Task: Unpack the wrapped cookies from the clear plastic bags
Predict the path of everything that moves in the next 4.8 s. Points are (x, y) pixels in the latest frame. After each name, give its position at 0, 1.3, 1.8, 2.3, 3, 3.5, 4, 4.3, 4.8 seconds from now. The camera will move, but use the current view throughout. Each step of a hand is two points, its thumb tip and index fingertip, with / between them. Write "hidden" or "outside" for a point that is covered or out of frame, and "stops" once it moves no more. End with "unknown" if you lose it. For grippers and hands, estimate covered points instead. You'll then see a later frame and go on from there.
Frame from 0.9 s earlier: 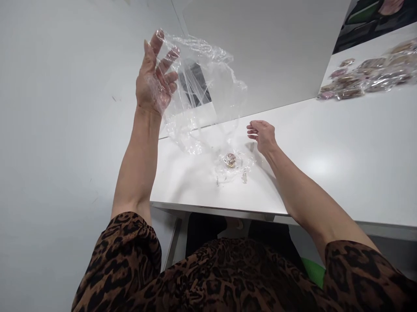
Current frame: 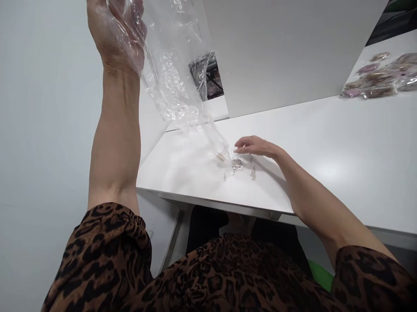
clear plastic bag: (175, 74) hidden hidden hidden (198, 181) (191, 153) (182, 114) (185, 126) (185, 126)
wrapped tan cookies: (233, 162) hidden (228, 153) (223, 157) (221, 160) (233, 159) (232, 155) (240, 150) (360, 85)
right hand: (235, 152)/(236, 149) (246, 141)/(253, 139) (231, 153)/(235, 152) (223, 158)/(229, 156) (215, 163)/(218, 151) (228, 158)/(236, 152) (227, 154)/(236, 151) (233, 147)/(244, 146) (355, 78)/(353, 77)

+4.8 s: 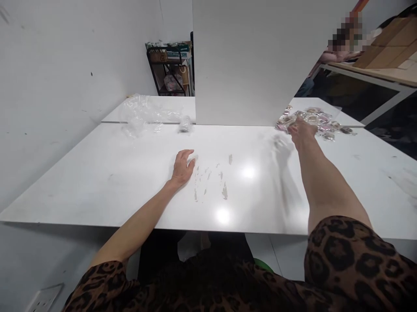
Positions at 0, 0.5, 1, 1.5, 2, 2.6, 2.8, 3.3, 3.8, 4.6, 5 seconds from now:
clear plastic bag: (186, 126) (186, 126) (182, 131) (179, 169) (187, 165) (187, 172) (188, 170) (192, 165) (192, 167) (190, 155) (192, 158)
left hand: (192, 160)/(195, 152) (190, 158)/(192, 150) (185, 155)/(187, 147) (182, 150)/(181, 145) (187, 162)/(186, 154) (189, 156)/(199, 160) (188, 158)/(196, 156) (184, 153)/(183, 150) (184, 152)/(184, 151) (159, 148)/(165, 150) (184, 154)/(186, 156)
right hand: (291, 120)/(291, 119) (209, 141)/(211, 139) (189, 134)/(187, 130) (191, 161)/(193, 155) (201, 157)/(203, 157) (184, 192)/(181, 182) (195, 169)/(194, 161) (200, 165)/(208, 153) (198, 167)/(203, 156) (211, 155)/(216, 150) (207, 158)/(212, 152)

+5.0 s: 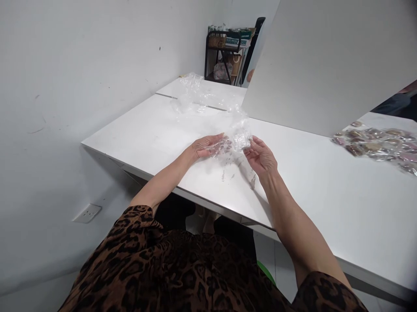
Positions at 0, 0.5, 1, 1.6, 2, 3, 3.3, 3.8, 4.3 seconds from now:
clear plastic bag: (233, 137) (232, 143) (235, 141) (235, 139) (229, 140) (251, 146) (256, 148) (244, 147) (245, 137)
wrapped dark brown cookie: hidden hidden hidden (229, 141) (219, 140) (243, 148) (240, 152) (231, 145) (235, 153)
wrapped golden cookie: hidden hidden hidden hidden hidden (248, 137) (245, 137) (236, 135) (239, 142)
left hand: (224, 134)/(225, 137) (231, 138)/(230, 140) (224, 127)/(224, 135) (213, 123)/(214, 131) (215, 133)/(207, 130) (229, 133)/(227, 141) (241, 140)/(242, 144) (239, 126)/(236, 133) (252, 103)/(243, 109)
right hand: (246, 142)/(253, 138) (243, 139)/(241, 141) (248, 137)/(250, 142) (253, 140)/(258, 143) (244, 155)/(248, 151) (259, 139)/(264, 131) (266, 142)/(266, 131) (263, 130)/(258, 136) (255, 145)/(256, 141)

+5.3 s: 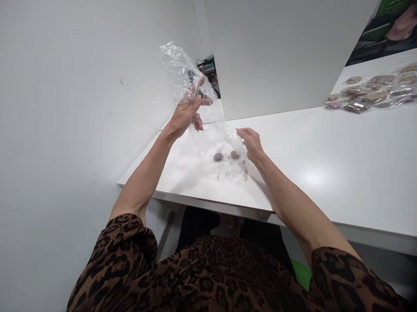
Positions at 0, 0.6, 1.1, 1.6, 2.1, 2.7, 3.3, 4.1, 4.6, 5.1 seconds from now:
clear plastic bag: (207, 121) (223, 142) (224, 159) (172, 111) (191, 123) (195, 119) stops
wrapped dark brown cookie: (218, 157) (218, 157) (218, 157) (218, 157) (218, 157) (219, 160) (221, 161) (237, 141) (322, 113) (323, 104)
wrapped golden cookie: (235, 155) (235, 155) (235, 155) (235, 155) (235, 155) (237, 153) (234, 149) (242, 138) (334, 111) hidden
left hand: (200, 97)/(196, 87) (206, 127)/(204, 128) (222, 147)/(219, 145) (177, 106)/(173, 105) (196, 127)/(192, 127) (221, 158)/(219, 158) (226, 166)/(222, 161) (243, 146)/(232, 135) (241, 143)/(239, 136) (240, 142)/(239, 137)
right hand: (235, 128)/(238, 132) (232, 128)/(234, 127) (219, 141)/(220, 138) (222, 140)/(222, 135) (229, 142)/(231, 141) (234, 157)/(238, 147) (233, 152)/(235, 150) (237, 133)/(243, 137) (335, 102)/(332, 106) (267, 130)/(271, 128)

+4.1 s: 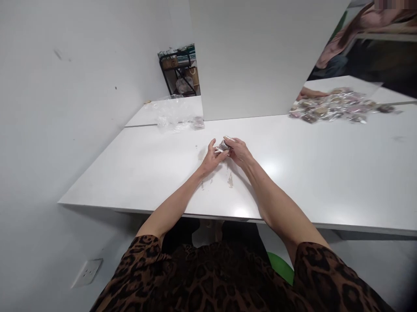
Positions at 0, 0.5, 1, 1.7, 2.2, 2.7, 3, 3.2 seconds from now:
wrapped dark brown cookie: (223, 146) (294, 123) (296, 115) hidden hidden hidden hidden hidden
wrapped golden cookie: (227, 143) (300, 121) hidden hidden hidden hidden hidden hidden
clear plastic bag: (198, 123) (198, 123) (198, 123) (198, 125) (213, 144) (210, 152) (221, 154) (223, 150)
left hand: (228, 152)/(215, 139) (227, 148)/(222, 140) (225, 147)/(222, 141) (215, 145)/(211, 143) (212, 139)/(210, 137) (202, 136)/(206, 145) (213, 139)/(219, 150) (213, 141)/(221, 149)
right hand: (222, 138)/(227, 141) (300, 113)/(299, 117) (248, 134)/(251, 133) (203, 127)/(203, 127) (220, 148)/(226, 146) (215, 152)/(219, 145) (223, 142)/(229, 147) (229, 136)/(232, 143)

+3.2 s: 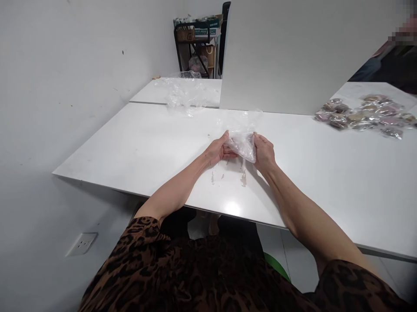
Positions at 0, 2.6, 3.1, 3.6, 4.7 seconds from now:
clear plastic bag: (241, 143) (234, 157) (232, 151) (226, 121) (277, 114)
left hand: (231, 131)/(238, 141) (229, 92)/(229, 101) (231, 41)/(233, 61) outside (286, 16)/(298, 32)
right hand: (252, 129)/(251, 137) (245, 137)/(239, 135) unknown

